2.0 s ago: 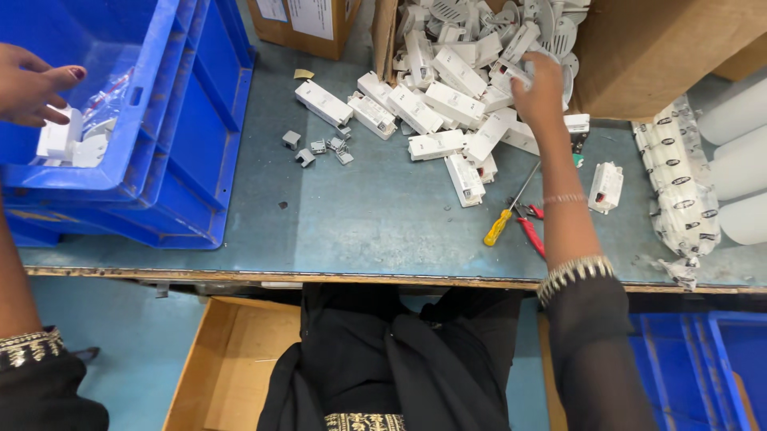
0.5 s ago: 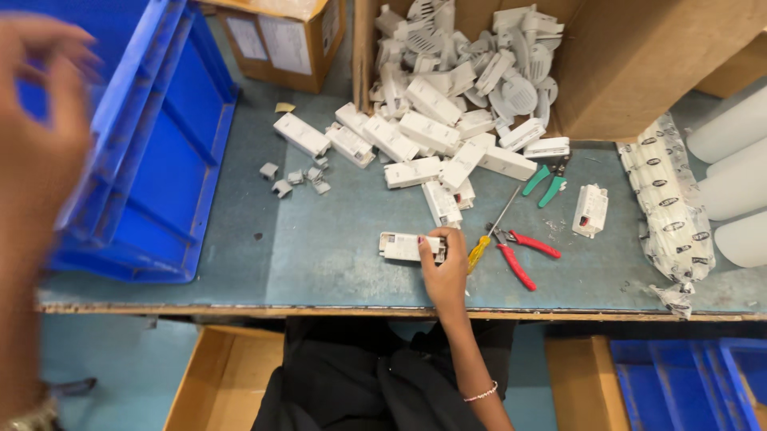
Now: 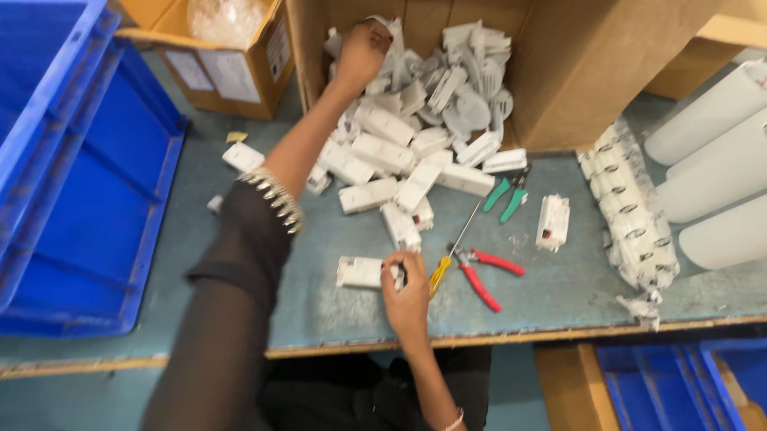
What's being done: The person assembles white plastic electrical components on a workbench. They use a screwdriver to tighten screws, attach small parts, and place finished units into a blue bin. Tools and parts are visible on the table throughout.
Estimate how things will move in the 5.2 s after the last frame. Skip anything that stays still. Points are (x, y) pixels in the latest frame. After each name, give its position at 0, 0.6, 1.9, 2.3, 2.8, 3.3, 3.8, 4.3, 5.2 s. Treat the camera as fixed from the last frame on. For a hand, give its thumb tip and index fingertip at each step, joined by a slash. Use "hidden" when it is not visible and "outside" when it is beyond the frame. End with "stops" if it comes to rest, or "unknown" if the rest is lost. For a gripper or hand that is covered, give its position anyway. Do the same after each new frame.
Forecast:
white track adapter with round vented disc: (381, 29) (380, 2) (245, 275) (243, 279) (243, 296) (253, 273) (264, 267) (266, 267) (273, 271)
left hand: (394, 36)/(388, 33) outside (297, 282)/(298, 265) (299, 287)/(299, 279) (298, 295)/(299, 284) (294, 284)/(294, 267) (308, 287)/(306, 279) (308, 283)/(311, 284) (319, 296)/(316, 288)
right hand: (387, 268)/(390, 265) (392, 267)/(393, 263) (311, 291)/(312, 275) (312, 280)/(312, 276) (311, 284)/(317, 283) (311, 286)/(314, 284) (316, 284)/(315, 267) (321, 282)/(328, 264) (317, 289)/(323, 286)

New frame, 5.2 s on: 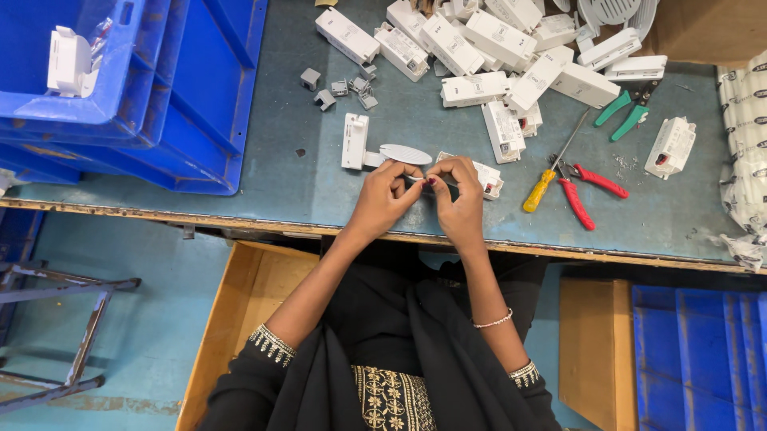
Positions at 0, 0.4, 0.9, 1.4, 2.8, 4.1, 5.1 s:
white rectangular LED driver: (479, 176) (462, 169) (448, 190) stops
white track adapter with round vented disc: (382, 150) (366, 143) (370, 155) stops
yellow-handled screwdriver: (550, 170) (550, 170) (550, 170) (571, 167) (501, 173) (502, 175) (489, 172)
right hand: (429, 174)/(434, 173) (470, 158)/(474, 155) (492, 190)/(483, 167) (576, 163)/(577, 151) (568, 144)/(540, 184) (561, 144)/(545, 188) (529, 144)/(533, 180)

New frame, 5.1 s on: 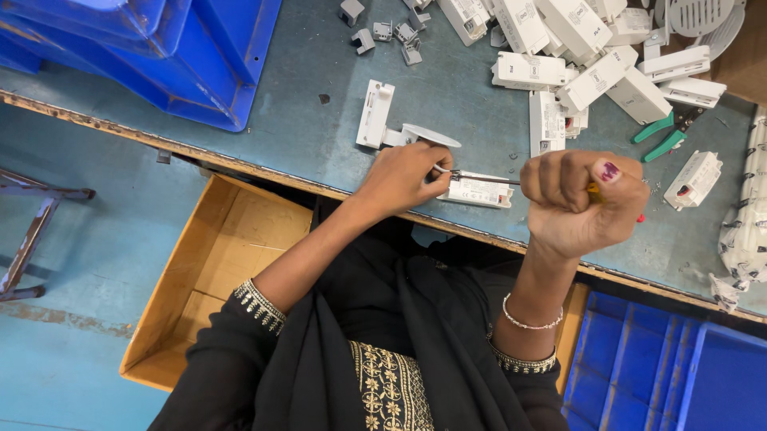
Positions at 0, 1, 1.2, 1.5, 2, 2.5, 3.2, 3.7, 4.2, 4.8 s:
yellow-handled screwdriver: (546, 184) (567, 187) (561, 186) (558, 184) (536, 172) (536, 173) (532, 175) (537, 175) (539, 177) (596, 196)
right hand: (614, 170)/(594, 206) (648, 171)/(612, 208) (645, 170)/(608, 209) (636, 166)/(605, 206) (598, 139)/(582, 185) (596, 140)/(582, 185) (587, 145)/(574, 190) (600, 146)/(583, 190) (598, 147)/(580, 191) (707, 189)/(652, 223)

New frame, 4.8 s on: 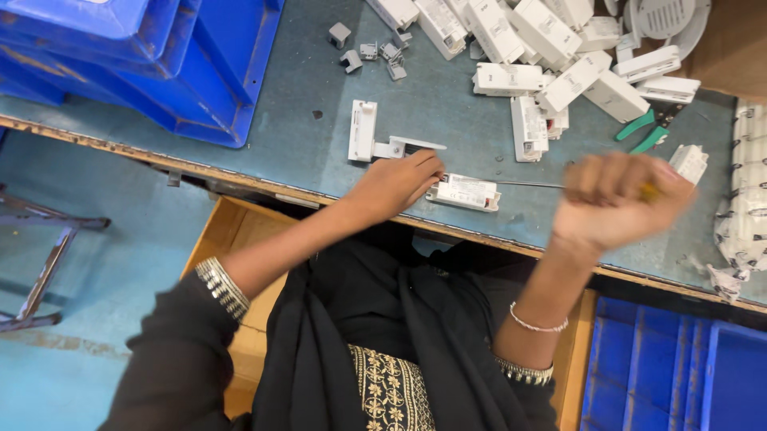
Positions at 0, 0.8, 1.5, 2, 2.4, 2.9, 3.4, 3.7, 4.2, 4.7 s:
yellow-handled screwdriver: (575, 187) (548, 175) (565, 157) stops
small grey plastic terminal cap: (395, 71) (395, 71) (409, 66) (463, 131) (461, 137) (440, 122) (452, 122) (463, 123) (469, 154) (465, 167)
left hand: (438, 182)/(437, 173) (422, 179)/(427, 168) stops
right hand: (674, 171)/(628, 208) (531, 160)/(545, 168) (407, 78)/(414, 71) (471, 122)/(459, 124) (468, 122)/(455, 127) (447, 146)/(451, 116) (449, 136)/(449, 115) (463, 130)/(470, 122) (484, 156)/(489, 151) (471, 184)/(474, 161)

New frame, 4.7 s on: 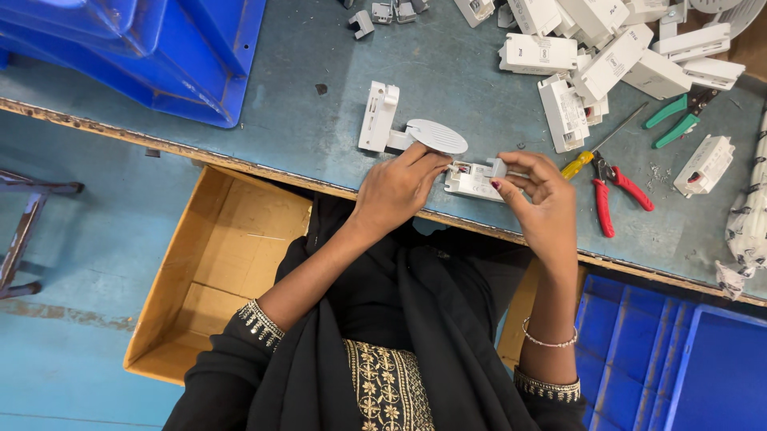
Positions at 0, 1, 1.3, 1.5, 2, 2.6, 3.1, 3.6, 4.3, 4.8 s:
white rectangular LED driver: (478, 182) (478, 182) (476, 183) (474, 183) (475, 180) (465, 182) (460, 176) (466, 188) (472, 189) (482, 187)
white track adapter with round vented disc: (406, 129) (406, 130) (407, 131) (407, 131) (407, 132) (407, 131) (409, 140) (408, 148) (412, 143) (403, 146)
small grey plastic terminal cap: (497, 168) (487, 162) (470, 167) (482, 159) (467, 169) (463, 172) hidden hidden hidden hidden
left hand: (444, 170)/(447, 160) (444, 171)/(448, 159) (444, 172)/(449, 159) (446, 172)/(449, 159) (445, 173)/(450, 160) (443, 176)/(449, 161) (453, 186)/(452, 159) (442, 188)/(453, 162) (457, 192)/(453, 172) (455, 194)/(452, 167)
right hand: (496, 182)/(501, 156) (485, 178)/(490, 152) (470, 180)/(475, 154) (480, 174)/(485, 149) (466, 183)/(471, 158) (468, 182)/(472, 165) (458, 198)/(463, 178) (463, 203)/(471, 176) (459, 197)/(468, 178) (540, 171)/(523, 174)

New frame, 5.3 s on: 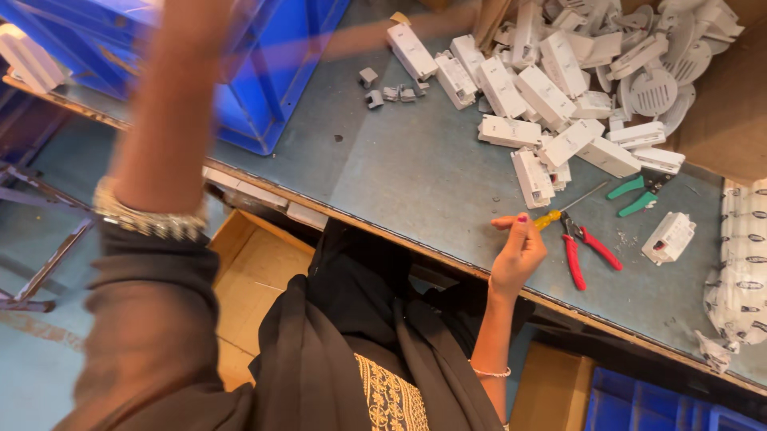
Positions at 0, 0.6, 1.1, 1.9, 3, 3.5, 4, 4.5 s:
white track adapter with round vented disc: (300, 105) outside stops
white track adapter with round vented disc: hidden hidden hidden hidden (416, 198) (401, 184) (415, 148) (416, 155)
left hand: (299, 9)/outside outside (619, 49)/(620, 33) outside (428, 201)/(427, 200) (428, 205)/(432, 208) (422, 200)/(424, 198) (431, 205)/(440, 188)
right hand: (525, 216)/(499, 223) (506, 212)/(491, 222) (507, 212)/(495, 224) (516, 208)/(497, 222) (428, 194)/(434, 176) (429, 230)/(434, 214) (454, 194)/(459, 189) (445, 207)/(447, 201)

